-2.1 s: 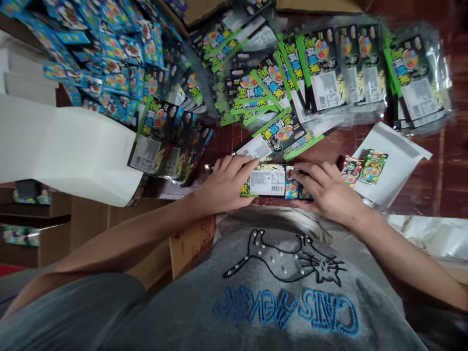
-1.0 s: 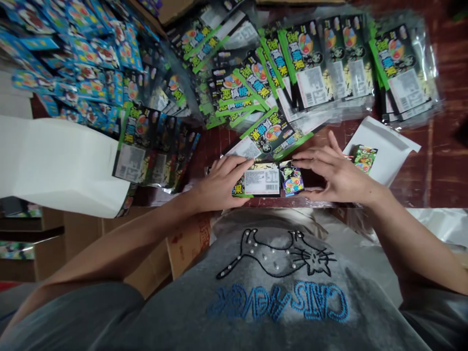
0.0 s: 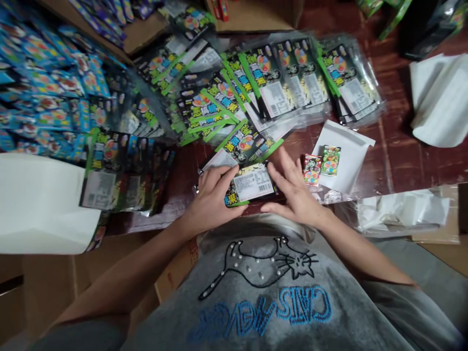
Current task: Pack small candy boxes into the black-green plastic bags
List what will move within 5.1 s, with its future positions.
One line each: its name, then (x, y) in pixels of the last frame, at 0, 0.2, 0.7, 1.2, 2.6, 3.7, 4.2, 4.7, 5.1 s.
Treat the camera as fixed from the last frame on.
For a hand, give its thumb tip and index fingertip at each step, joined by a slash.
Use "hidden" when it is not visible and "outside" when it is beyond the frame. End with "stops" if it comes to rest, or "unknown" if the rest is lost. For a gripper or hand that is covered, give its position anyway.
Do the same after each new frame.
black-green plastic bag: (244, 186) (244, 186) (248, 187) (249, 186) (253, 187) (264, 188) (261, 186) (264, 189) (254, 186)
red candy box: (312, 170) (311, 173) (288, 182) (286, 183) (282, 181) hidden hidden hidden hidden
green candy box: (331, 161) (331, 161) (331, 161) (331, 161) (300, 180) (294, 138) (296, 121) (282, 155) (265, 148)
left hand: (242, 200)/(241, 165) (242, 202)/(243, 168) (245, 202)/(250, 169) (247, 202)/(251, 168) (251, 201)/(254, 169) (272, 175)/(267, 160) (268, 174)/(278, 167) (268, 178)/(261, 160) (259, 162)/(242, 153)
right hand: (265, 208)/(268, 161) (292, 195)/(297, 152) (287, 193)/(274, 168) (288, 200)/(276, 172) (296, 198)/(292, 159) (296, 158)/(282, 114) (298, 132)/(304, 72) (286, 156)/(275, 140) (274, 164)/(265, 139)

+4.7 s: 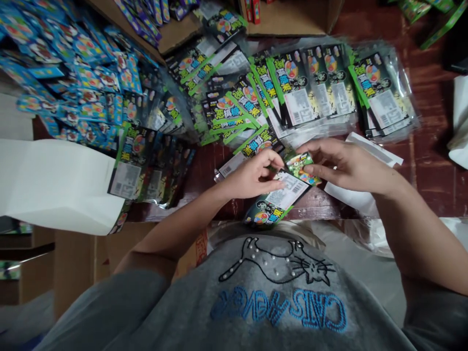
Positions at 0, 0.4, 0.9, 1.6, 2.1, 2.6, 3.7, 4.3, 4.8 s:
black-green plastic bag: (278, 199) (269, 195) (278, 199) (291, 204) (306, 207) (322, 206) (317, 202) (315, 201) (319, 198)
green candy box: (302, 168) (285, 159) hidden hidden hidden hidden hidden hidden hidden
left hand: (284, 189)/(278, 169) (276, 171)/(260, 160) (274, 179)/(270, 168) (292, 178)/(288, 176) (313, 190)/(307, 185) (345, 184)/(342, 179) (346, 183)/(340, 174) (343, 181)/(340, 170) (334, 179)/(333, 169)
right hand: (306, 170)/(296, 152) (292, 176)/(285, 149) (294, 183)/(296, 163) (307, 187)/(305, 185) (333, 191)/(325, 193) (371, 147)/(376, 146) (382, 132)/(390, 121) (363, 151)/(364, 139) (390, 170)/(414, 132)

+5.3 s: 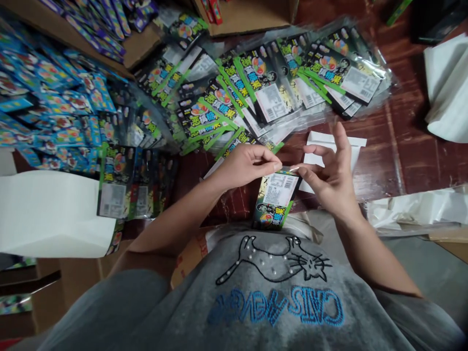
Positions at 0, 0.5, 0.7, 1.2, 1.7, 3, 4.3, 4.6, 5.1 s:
black-green plastic bag: (276, 199) (273, 202) (273, 202) (270, 202) (268, 167) (253, 210) (187, 189) (109, 169) hidden
stack of filled candy bags: (135, 182) (135, 182) (135, 182) (135, 182) (135, 182) (135, 182) (135, 182) (147, 184) (159, 176)
left hand: (282, 167)/(279, 168) (274, 180)/(275, 180) (276, 178)/(277, 179) (278, 183)/(274, 180) (236, 185)/(222, 153) (248, 181)/(247, 180) (83, 209)/(91, 180) (144, 188)/(66, 162) (173, 200)/(131, 159)
right hand: (301, 174)/(343, 122) (301, 174)/(324, 116) (286, 182)/(283, 142) (283, 179)/(279, 140) (307, 178)/(339, 146) (263, 184)/(278, 146) (176, 154)/(174, 140) (101, 136)/(100, 130) (183, 180)/(109, 163)

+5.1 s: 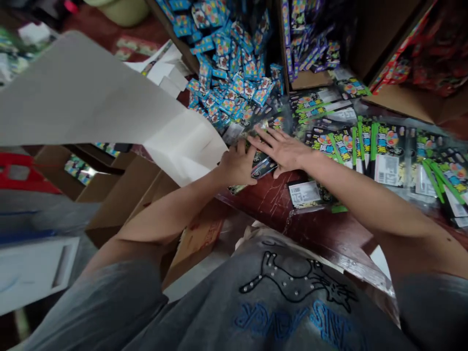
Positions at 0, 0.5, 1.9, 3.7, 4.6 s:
stack of filled candy bags: (254, 161) (255, 184) (220, 154) (227, 163) (227, 163)
black-green plastic bag: (318, 193) (318, 193) (318, 193) (317, 192) (332, 201)
left hand: (254, 185)/(254, 141) (258, 203)/(266, 160) (210, 172)/(205, 142) (208, 179)/(203, 169) unknown
right hand: (270, 175)/(249, 138) (283, 179)/(260, 161) (242, 176)/(240, 176) (329, 186)/(343, 166) (357, 204)/(350, 210)

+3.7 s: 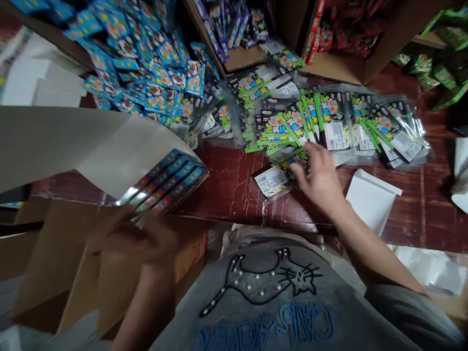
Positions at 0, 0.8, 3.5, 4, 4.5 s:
black-green plastic bag: (282, 175) (296, 182) hidden (286, 168) (286, 168)
blue candy box: hidden hidden hidden (331, 154) (359, 182)
right hand: (290, 167)/(298, 144) (317, 177)/(313, 184) unknown

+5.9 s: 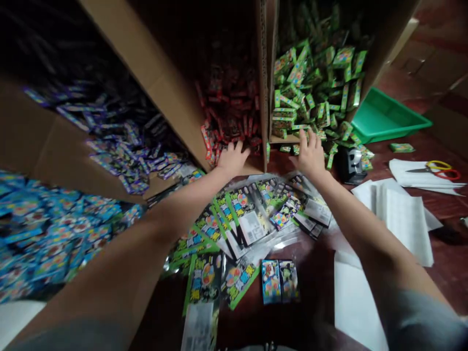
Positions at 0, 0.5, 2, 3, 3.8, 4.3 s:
black-green plastic bag: (203, 300) (203, 300) (203, 300) (205, 315) (211, 321) (214, 326)
red candy box: hidden hidden (321, 279) (307, 280) stops
green candy box: hidden hidden (339, 243) (328, 280) (326, 288) (326, 288)
left hand: (243, 156)/(251, 148) (241, 162)/(247, 152) (323, 305)/(317, 259) (208, 333)/(248, 277) (200, 337)/(243, 306) (224, 343)/(224, 292)
right hand: (292, 156)/(302, 131) (292, 137)/(298, 126) (333, 248)/(331, 224) (326, 278)/(323, 256) (269, 316)/(261, 267) (273, 297)/(268, 263)

